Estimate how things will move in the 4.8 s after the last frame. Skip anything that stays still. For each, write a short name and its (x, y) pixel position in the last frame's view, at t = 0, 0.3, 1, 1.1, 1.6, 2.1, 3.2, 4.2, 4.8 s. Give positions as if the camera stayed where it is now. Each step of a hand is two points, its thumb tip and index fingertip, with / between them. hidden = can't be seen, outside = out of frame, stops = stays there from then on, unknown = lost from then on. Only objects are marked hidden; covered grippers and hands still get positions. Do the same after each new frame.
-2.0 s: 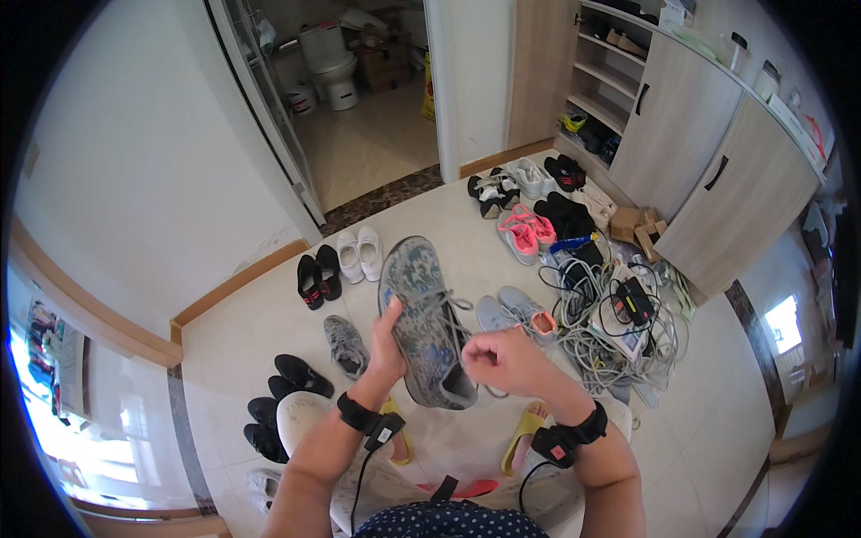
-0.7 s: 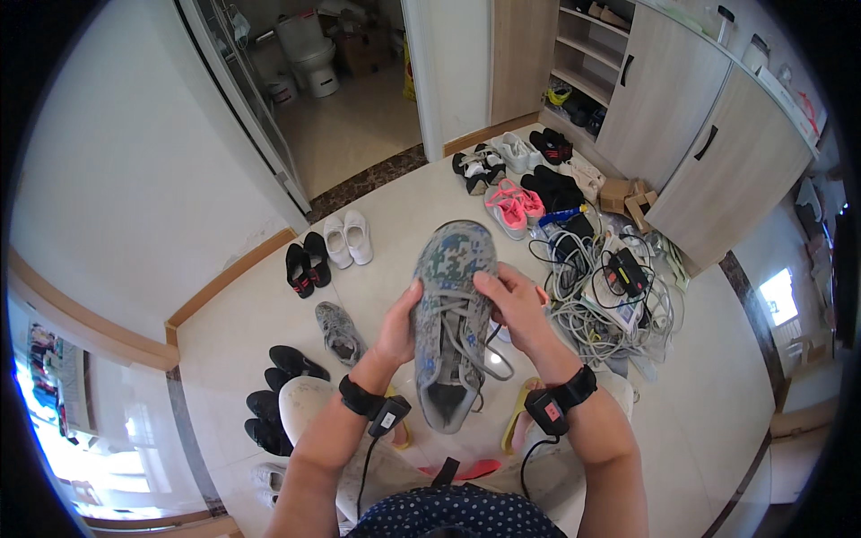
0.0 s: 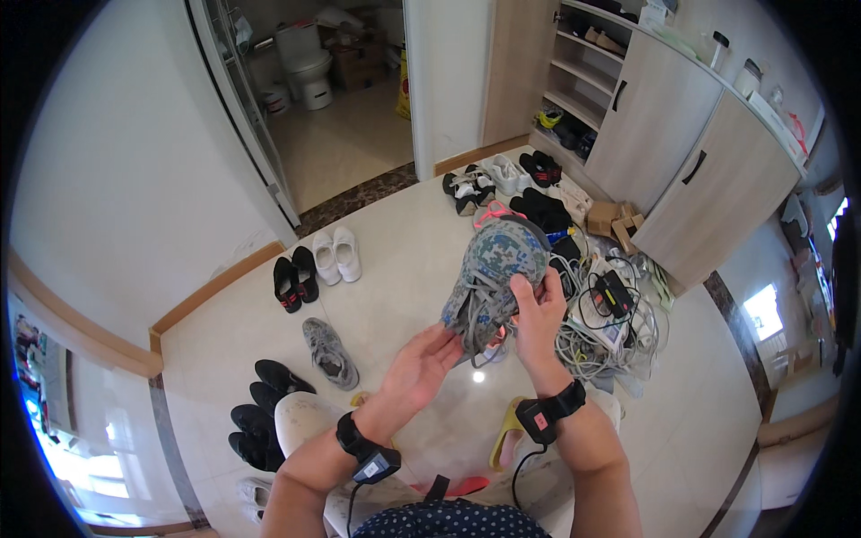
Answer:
gray camouflage sneaker with laces: (492, 285) (490, 282) (491, 281) (490, 281) (462, 274) (431, 268) (429, 265) (418, 280) (418, 273)
left hand: (436, 324)/(447, 325) (431, 319)/(442, 328) (440, 325)/(460, 303) (431, 314)/(457, 299) (408, 294)/(439, 283) (388, 287)/(415, 268) (390, 292)/(414, 276) (419, 311)/(416, 290) (409, 291)/(411, 278)
right hand: (514, 277)/(523, 275) (516, 274)/(521, 276) (527, 275)/(528, 261) (524, 278)/(526, 259) (507, 279)/(508, 253) (475, 301)/(473, 291) (454, 306)/(455, 292) (457, 305)/(462, 297) (465, 340)/(475, 342)

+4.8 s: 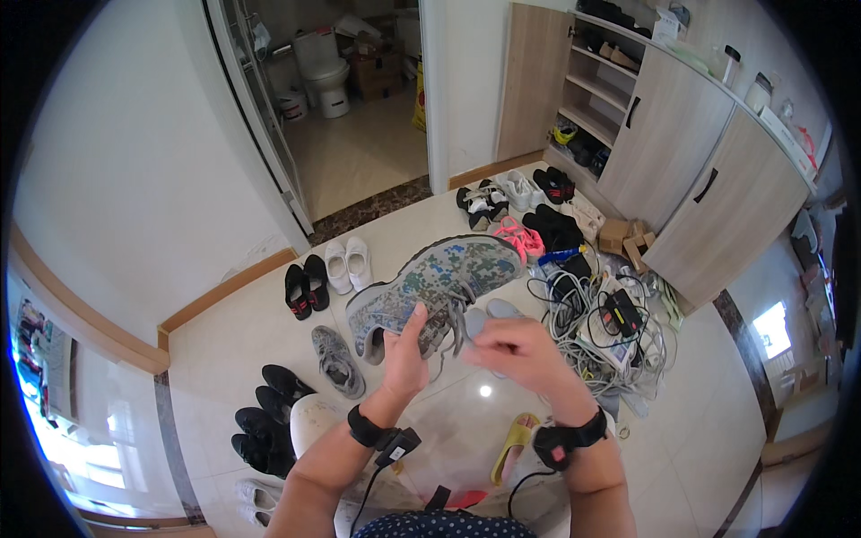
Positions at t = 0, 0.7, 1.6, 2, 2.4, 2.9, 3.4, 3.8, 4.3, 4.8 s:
gray camouflage sneaker with laces: (430, 289) (436, 298) (451, 318) (442, 307) (442, 312) (442, 318) (406, 314) (402, 318) (439, 330) (439, 338)
left hand: (421, 307)/(424, 294) (407, 297)/(421, 293) (430, 315)/(444, 312) (410, 305)/(431, 301) (422, 310)/(434, 308) (452, 329)/(456, 323) (403, 303)/(408, 310) (395, 305)/(403, 307) (415, 316)/(429, 317) (426, 321)/(439, 322)
right hand: (476, 358)/(485, 360) (561, 297)/(549, 303) (494, 317)/(502, 310) (492, 332)/(503, 322) (466, 343)/(474, 342) (468, 331)/(473, 324) (505, 346)/(501, 335) (540, 343)/(530, 327) (494, 322)/(499, 284) (478, 330)/(480, 301)

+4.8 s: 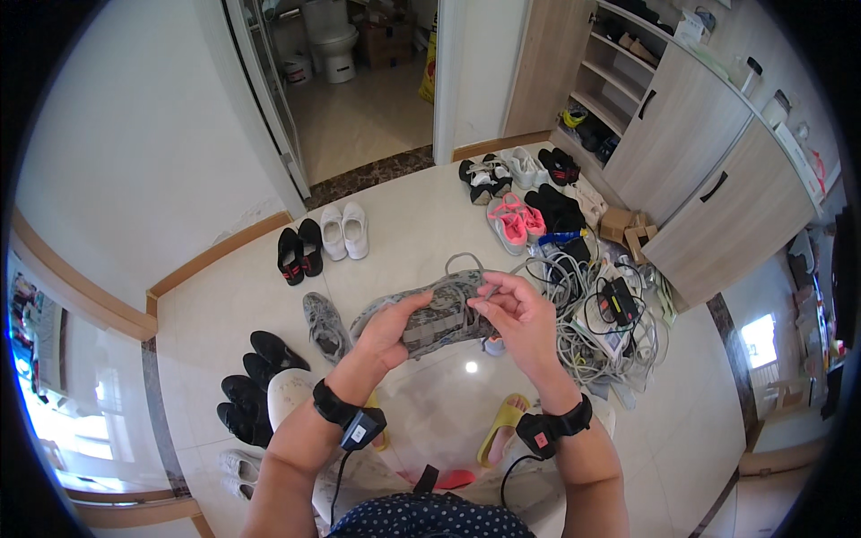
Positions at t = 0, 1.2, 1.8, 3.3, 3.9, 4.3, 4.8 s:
gray camouflage sneaker with laces: (439, 311) (436, 318) (435, 317) (440, 297) (419, 275) (403, 255) (425, 261)
left hand: (427, 292)/(439, 293) (435, 300)/(445, 304) (431, 297)/(441, 302) (416, 287)/(436, 285) (397, 272)/(412, 268) (375, 262)/(390, 257) (394, 267)/(409, 262)
right hand: (481, 305)/(485, 275) (467, 314)/(472, 279) (471, 313)/(466, 295) (462, 316)/(469, 311) (465, 362)/(468, 354) (480, 328)/(490, 323) (458, 297)/(462, 298)

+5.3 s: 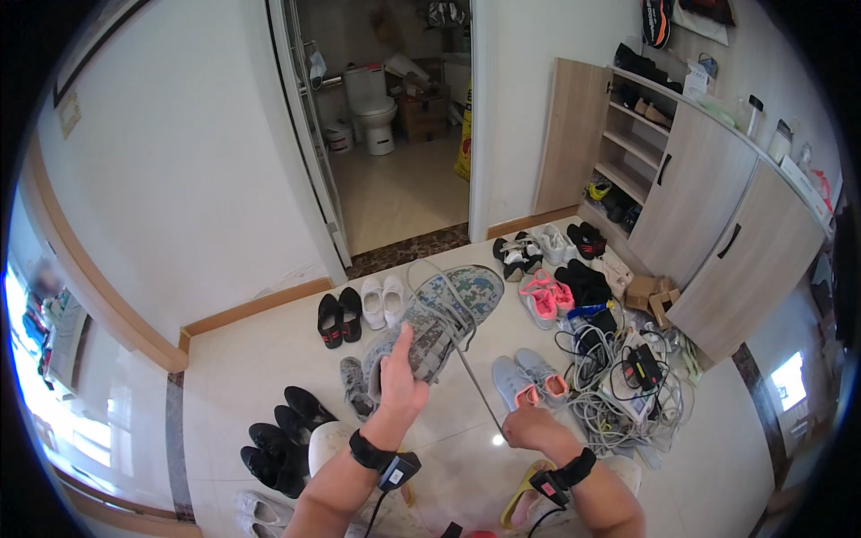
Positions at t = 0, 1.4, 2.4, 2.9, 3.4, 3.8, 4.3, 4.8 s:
gray camouflage sneaker with laces: (436, 324) (501, 339) (525, 332) (515, 338) (499, 328) (497, 329) (492, 329) (490, 331)
left hand: (406, 327)/(419, 320) (464, 366)/(476, 347) (478, 389)/(468, 363) (507, 388)/(498, 360) (482, 373)/(471, 359) stops
right hand: (512, 435)/(513, 430) (537, 337)/(531, 336) (572, 330)/(562, 325) (561, 335)/(550, 333) (535, 343)/(543, 331) (509, 366)/(520, 363) (520, 366)/(519, 356) (513, 366)/(517, 358)

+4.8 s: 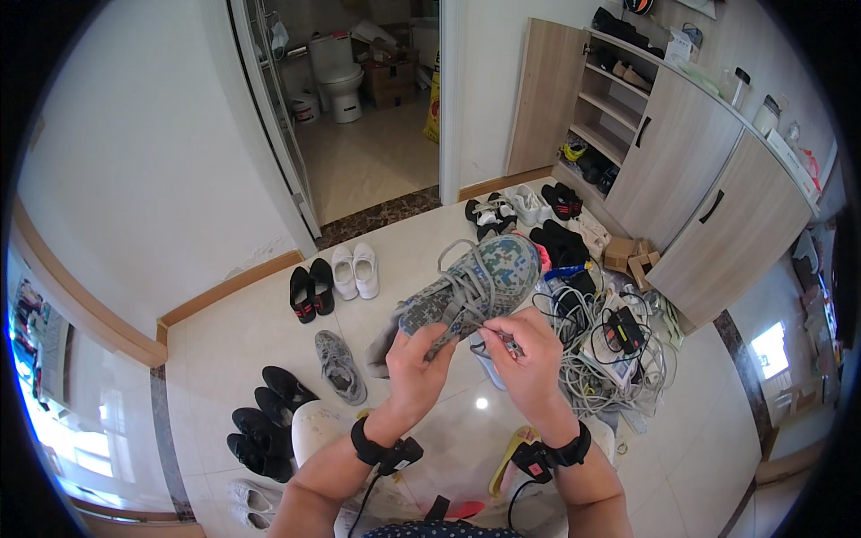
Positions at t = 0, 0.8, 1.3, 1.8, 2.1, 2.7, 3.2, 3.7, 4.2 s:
gray camouflage sneaker with laces: (461, 296) (457, 298) (469, 317) (469, 326) (460, 321) (429, 305) (456, 298) (474, 321) (472, 325)
left hand: (451, 343)/(443, 331) (448, 350)/(456, 338) (463, 374)/(477, 364) (461, 366)/(475, 357) (456, 357)/(467, 349) (428, 326)/(433, 319) (446, 332)/(444, 321) (468, 358)/(473, 349) (466, 358)/(471, 350)
right hand: (488, 333)/(492, 325) (481, 343)/(487, 331) (495, 359)/(500, 354) (523, 352)/(528, 342) (545, 330)/(539, 332) (681, 507)/(657, 526) (484, 397)/(486, 384) (489, 349)/(489, 341) (504, 338)/(510, 323)

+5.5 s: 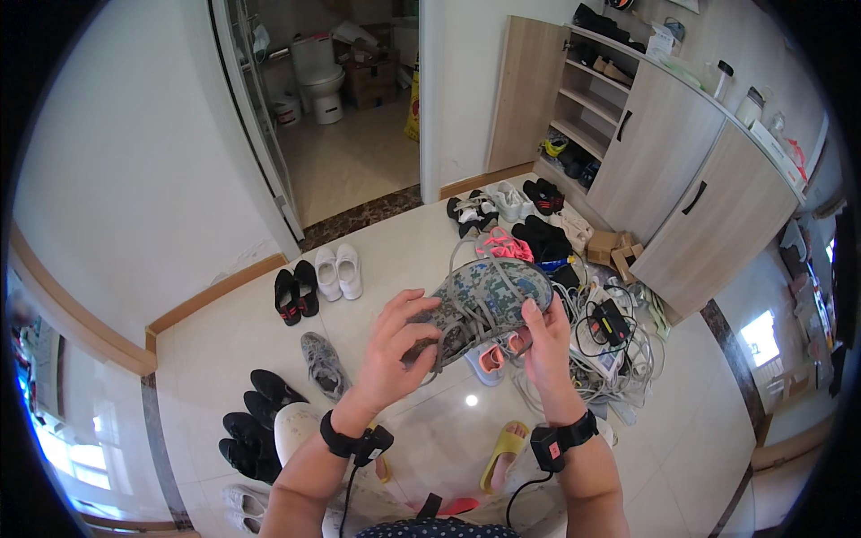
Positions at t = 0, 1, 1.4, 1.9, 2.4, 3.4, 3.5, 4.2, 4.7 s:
gray camouflage sneaker with laces: (479, 308) (478, 320) (478, 317) (476, 317) (472, 322) (432, 299) (433, 298) (445, 300) (456, 307)
left hand: (434, 351)/(437, 336) (435, 368)/(443, 322) (440, 370)/(441, 303) (440, 355)/(440, 306) (413, 356)/(441, 316) (394, 326)/(401, 296) (395, 326)/(402, 296) (396, 335)/(412, 302) (401, 342)/(421, 312)
right hand: (528, 302)/(527, 284) (537, 296)/(530, 279) (536, 298)/(531, 278) (535, 296)/(528, 281) (536, 293)/(525, 285) (664, 328)/(635, 330) (657, 329)/(630, 329) (555, 324)/(548, 332) (540, 317)/(540, 300)

